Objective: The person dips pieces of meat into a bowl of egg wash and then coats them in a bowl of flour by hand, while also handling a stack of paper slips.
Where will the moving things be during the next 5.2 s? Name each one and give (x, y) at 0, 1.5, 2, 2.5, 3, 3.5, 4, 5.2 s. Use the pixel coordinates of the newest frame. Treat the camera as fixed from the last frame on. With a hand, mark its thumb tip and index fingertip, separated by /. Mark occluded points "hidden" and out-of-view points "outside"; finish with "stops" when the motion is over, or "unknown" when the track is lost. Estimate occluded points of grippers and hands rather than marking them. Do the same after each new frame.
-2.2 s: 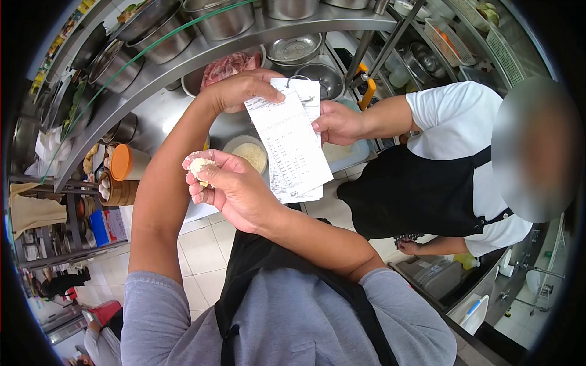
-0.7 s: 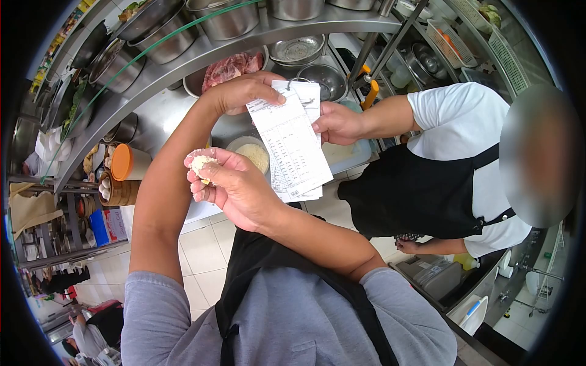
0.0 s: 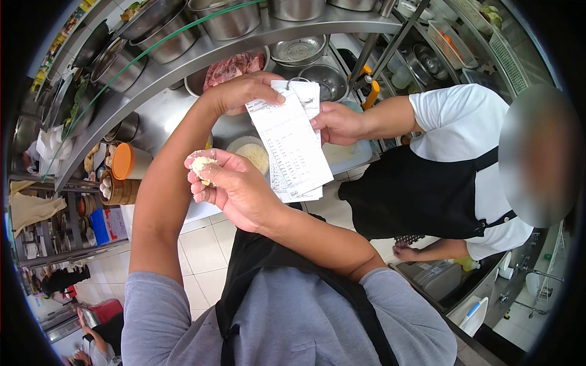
left hand: (284, 100)/(296, 97) (290, 108)/(301, 108) (294, 106)/(305, 105) (294, 106)/(305, 106) (293, 107)/(304, 105) (288, 104)/(298, 100) (288, 105)/(298, 101) (294, 108)/(306, 104)

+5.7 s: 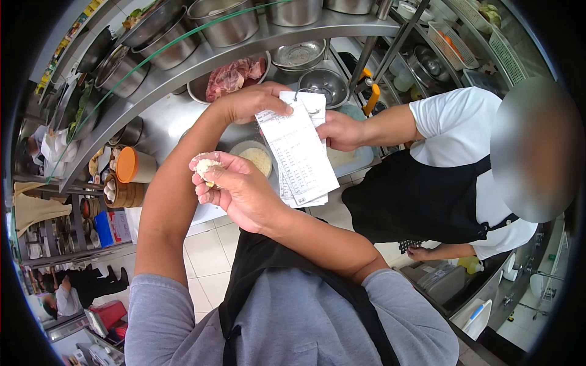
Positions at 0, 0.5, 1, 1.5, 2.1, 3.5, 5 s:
stack of paper slips: (298, 149) (299, 150) (302, 151) (328, 148) (328, 148) hidden hidden
small metal tongs: hidden hidden hidden hidden (162, 201) (151, 195) (189, 152)
small piece of meat: hidden hidden hidden hidden hidden (159, 190) (198, 153)
left hand: (292, 113)/(304, 109) (292, 113)/(303, 110) (294, 114)/(304, 111) (256, 101)/(279, 120) (160, 213)/(155, 208) (150, 204)/(148, 203) (185, 159)/(182, 154)

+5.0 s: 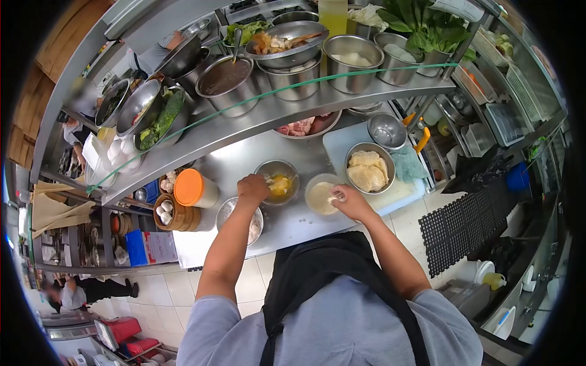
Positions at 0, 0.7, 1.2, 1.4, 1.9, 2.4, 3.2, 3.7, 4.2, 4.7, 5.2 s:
small metal tongs: (269, 182) (271, 184) (272, 187) (269, 186) (272, 184) (256, 177) (300, 197) (291, 199) (229, 216) (225, 218) (230, 217)
small piece of meat: (279, 184) (280, 183) (283, 184) (282, 184) (283, 181) (272, 169) (315, 191) (317, 202) hidden hidden hidden
left hand: (266, 188)/(260, 183) (264, 189)/(260, 186) (264, 189)/(261, 188) (262, 188)/(261, 187) (265, 191)/(263, 191) (248, 183)/(249, 184) (292, 199)/(292, 200) (285, 207)/(281, 205) (229, 223)/(230, 225) (225, 223)/(228, 225) (230, 225)/(233, 227)
right hand: (334, 203)/(333, 192) (330, 203)/(329, 194) (331, 204)/(329, 195) (331, 204)/(330, 195) (328, 202)/(327, 191) (326, 207)/(318, 189) (340, 181)/(336, 174) (325, 199)/(315, 191) (328, 198)/(325, 187) (322, 204)/(323, 201) (319, 205)/(323, 193)

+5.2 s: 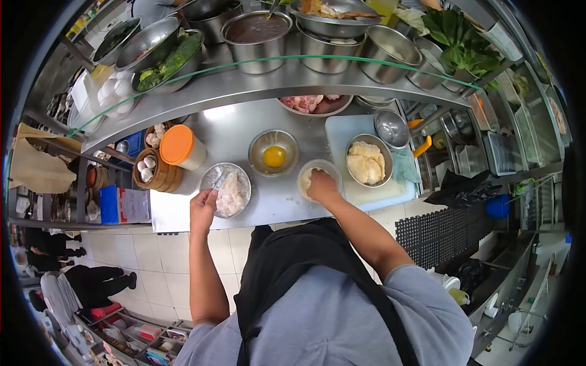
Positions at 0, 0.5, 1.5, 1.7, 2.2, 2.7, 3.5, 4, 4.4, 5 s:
right hand: (311, 187)/(317, 175) (315, 186)/(313, 182) (317, 181)/(318, 177) (314, 189)/(315, 187) (313, 187)/(316, 171) (316, 186)/(318, 181) (315, 186)/(318, 179) (315, 179)/(316, 174) (313, 190)/(317, 178) (328, 180)/(333, 175)

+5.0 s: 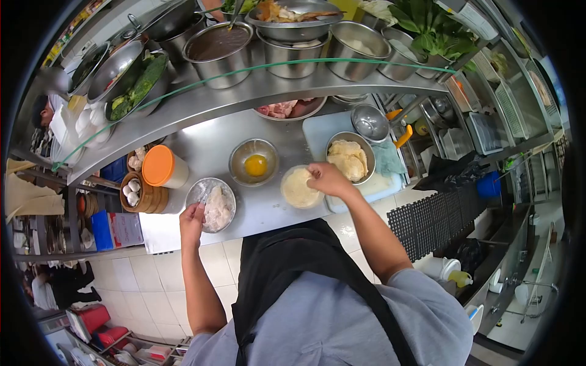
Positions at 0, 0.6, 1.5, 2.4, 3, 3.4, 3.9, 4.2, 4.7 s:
small metal tongs: (202, 196) (205, 195) (195, 208) (208, 206) (209, 214) (216, 210) (223, 179) (254, 171) (247, 165)
small piece of meat: (312, 177) (362, 143) (343, 145) hidden hidden hidden hidden hidden hidden
small piece of meat: hidden hidden hidden hidden (218, 203) (221, 197) (233, 165) (262, 164) (256, 161)
left hand: (204, 205)/(207, 206) (203, 204)/(206, 205) (195, 217)/(191, 214) (205, 214)/(204, 215) (207, 221)/(203, 222) (213, 217)/(211, 217) (217, 189)/(215, 183) (248, 175)/(244, 175) (244, 171)/(237, 166)
right hand: (310, 183)/(314, 178) (367, 148)/(369, 142) (352, 144)/(346, 139) (308, 182)/(307, 180) (310, 185)/(308, 184) (302, 187)/(308, 186) (300, 196)/(291, 185) (301, 195)/(298, 183) (301, 194)/(300, 184)

